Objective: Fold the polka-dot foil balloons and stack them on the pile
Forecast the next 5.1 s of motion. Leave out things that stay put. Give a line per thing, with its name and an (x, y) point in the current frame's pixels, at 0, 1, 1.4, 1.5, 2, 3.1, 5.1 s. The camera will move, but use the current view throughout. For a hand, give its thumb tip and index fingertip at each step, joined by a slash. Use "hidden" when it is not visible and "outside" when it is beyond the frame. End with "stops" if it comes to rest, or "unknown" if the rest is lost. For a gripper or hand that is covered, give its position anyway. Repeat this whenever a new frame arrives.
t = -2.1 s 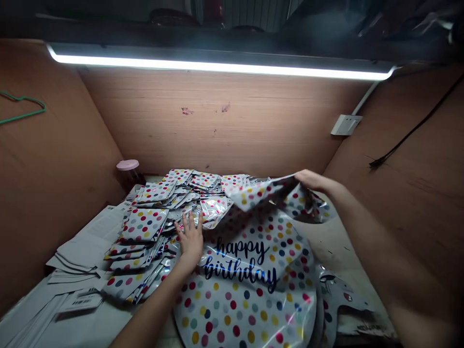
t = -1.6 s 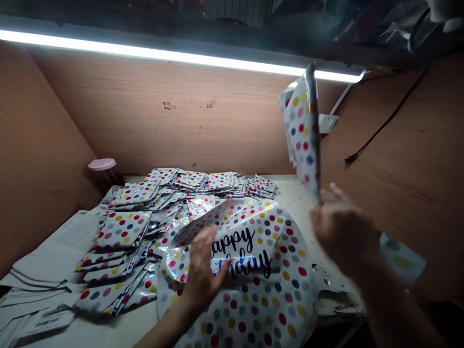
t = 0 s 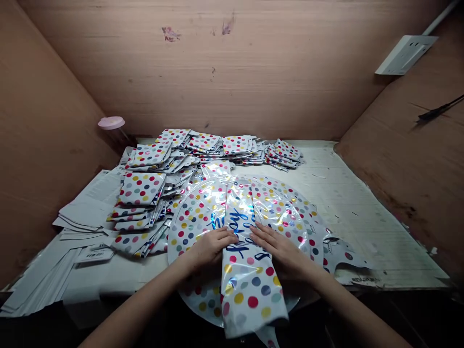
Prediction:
polka-dot foil balloon: (245, 253) (248, 218) (238, 218) (237, 227) (234, 207) (229, 211) (187, 200)
polka-dot foil balloon: (236, 242) (236, 242) (236, 242) (236, 242) (236, 242) (236, 242) (245, 231)
left hand: (232, 248)/(241, 243) (226, 225)/(226, 213) (235, 239)/(244, 219) (228, 261)/(242, 228) (221, 219)/(218, 210) (211, 201)/(213, 201) (190, 248)/(194, 252)
right hand: (265, 259)/(251, 237) (242, 203)/(243, 189) (250, 245)/(238, 229) (254, 253)/(239, 237) (237, 194)/(233, 196) (225, 212)/(219, 197) unknown

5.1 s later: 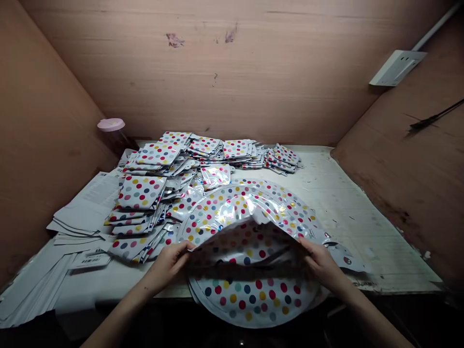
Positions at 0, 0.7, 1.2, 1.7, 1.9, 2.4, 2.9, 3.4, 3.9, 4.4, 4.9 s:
polka-dot foil balloon: (248, 237) (240, 228) (248, 235) (251, 252) (254, 259) (257, 236) (263, 230) (266, 271) (243, 228) (237, 239) (240, 266)
left hand: (191, 253)/(196, 258) (211, 248)/(208, 228) (234, 259)/(239, 240) (189, 265)/(202, 257) (193, 257)/(197, 258) (233, 240)/(226, 218) (266, 261)/(265, 234) (256, 277)/(267, 276) (227, 250)/(230, 252) (225, 249)/(229, 239) (229, 300)/(245, 258)

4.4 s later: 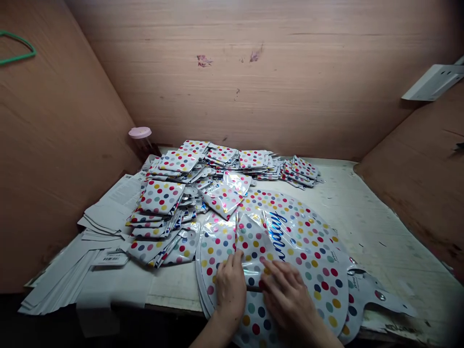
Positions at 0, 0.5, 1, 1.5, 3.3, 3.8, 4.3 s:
polka-dot foil balloon: (252, 253) (255, 284) (261, 259) (247, 252) (301, 167) (292, 166) (299, 165)
left hand: (238, 262)/(243, 251) (241, 320)/(260, 275) (234, 266)/(238, 266) (231, 248)/(227, 241) unknown
right hand: (267, 279)/(259, 266) (282, 328)/(259, 300) (277, 267)/(268, 266) (237, 260)/(236, 233) (313, 177)/(306, 162) (277, 162)/(277, 159) (275, 196)/(273, 179)

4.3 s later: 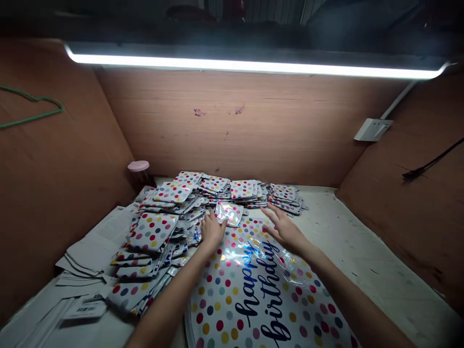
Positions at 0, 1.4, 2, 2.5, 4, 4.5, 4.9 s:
polka-dot foil balloon: (261, 288) (261, 288) (273, 276) (256, 285) (254, 278) (240, 246) (246, 275)
stack of flat polka-dot balloons: (265, 295) (265, 295) (281, 303) (273, 322) stops
left hand: (225, 222)/(212, 212) outside (236, 299)/(250, 296) (208, 261)/(199, 241) (219, 301)/(221, 292) outside (205, 285)/(213, 282)
right hand: (264, 226)/(262, 209) outside (366, 347)/(343, 325) outside/(233, 347) unknown

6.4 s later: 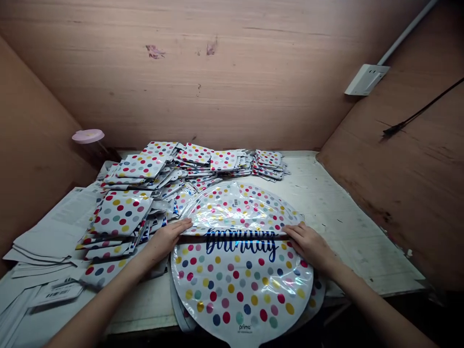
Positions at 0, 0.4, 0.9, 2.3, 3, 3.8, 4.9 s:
polka-dot foil balloon: (238, 215) (235, 212) (238, 198) (252, 253) (233, 235) (244, 242) (235, 246)
left hand: (178, 233)/(193, 224) (179, 231)/(190, 225) (193, 190)/(190, 190) (231, 258)/(245, 258) (219, 245)/(210, 230) (223, 251)/(212, 232) (221, 271)/(233, 259)
right hand: (295, 238)/(286, 229) (295, 238)/(283, 229) (277, 190)/(279, 189) unknown

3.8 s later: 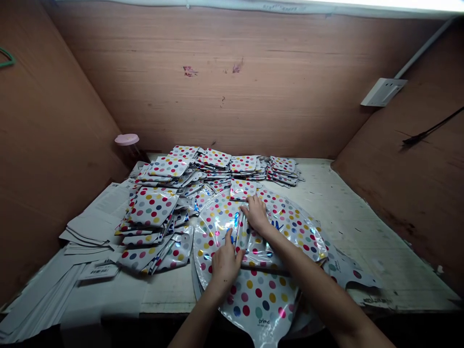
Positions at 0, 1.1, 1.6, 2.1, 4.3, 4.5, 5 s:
polka-dot foil balloon: (260, 242) (252, 244) (253, 244) (252, 244) (120, 185) stops
polka-dot foil balloon: (257, 259) (257, 259) (257, 259) (257, 259) (251, 250) (255, 246) (258, 226)
left hand: (240, 249)/(230, 230) (239, 266)/(251, 255) (236, 240)/(237, 242) (239, 238)/(234, 237) (219, 284)/(229, 257) (242, 311)/(253, 293) (205, 234)/(210, 235)
right hand: (242, 206)/(243, 205) (264, 280)/(251, 265) (273, 236)/(270, 244) (245, 245)/(239, 224) (281, 326)/(279, 330) (282, 286)/(282, 296) (305, 242)/(300, 246)

